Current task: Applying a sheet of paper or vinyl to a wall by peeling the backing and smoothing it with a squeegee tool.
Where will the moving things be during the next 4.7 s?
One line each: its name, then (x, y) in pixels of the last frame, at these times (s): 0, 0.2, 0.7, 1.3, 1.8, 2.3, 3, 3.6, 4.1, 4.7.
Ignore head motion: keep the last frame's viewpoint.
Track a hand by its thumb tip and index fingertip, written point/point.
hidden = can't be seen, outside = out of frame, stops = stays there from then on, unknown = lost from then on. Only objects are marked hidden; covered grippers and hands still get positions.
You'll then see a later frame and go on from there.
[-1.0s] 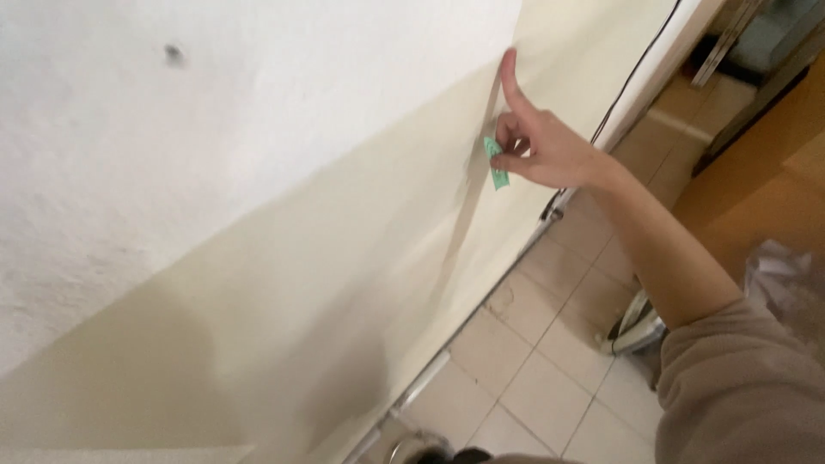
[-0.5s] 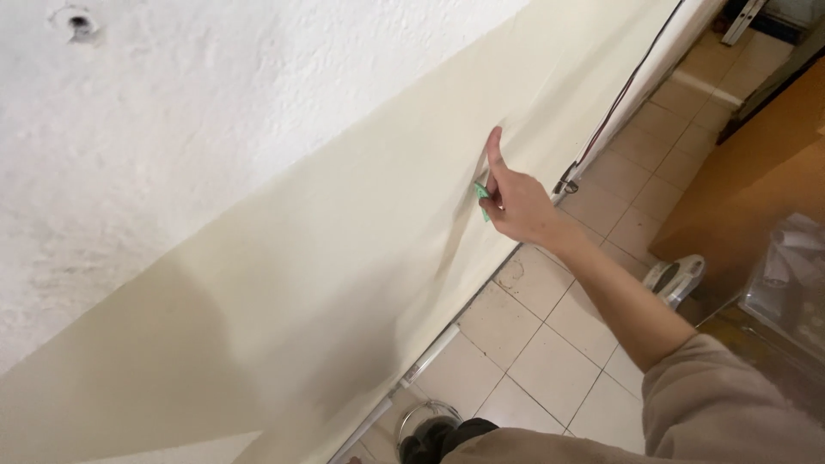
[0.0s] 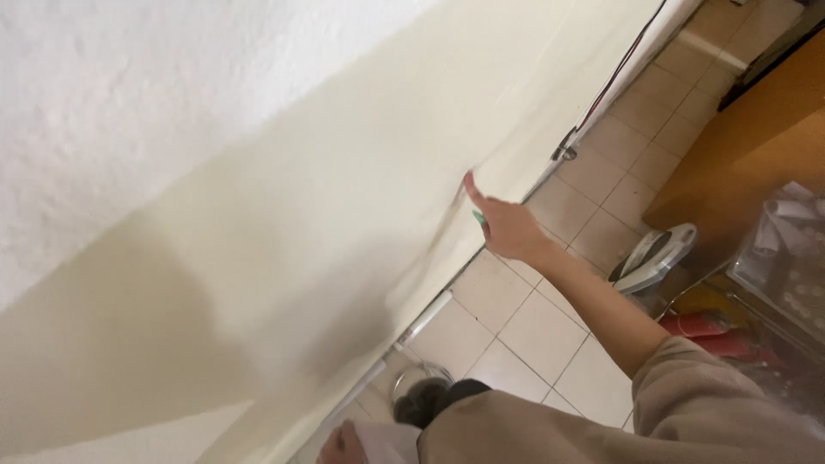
small green cutter blade: (478, 217) (482, 254) (454, 246) (364, 316) hidden hidden hidden (346, 223) (471, 87) (424, 392)
white backing paper sheet: hidden (389, 441) (387, 454) outside outside outside outside hidden hidden outside
right hand: (487, 224)/(466, 174) (504, 256)/(464, 214) (457, 249)/(455, 201) (372, 319)/(363, 296) (316, 374)/(258, 376) (303, 397)/(240, 395) (66, 444)/outside (371, 236)/(291, 133) (474, 109)/(462, 72) (427, 407)/(411, 399)

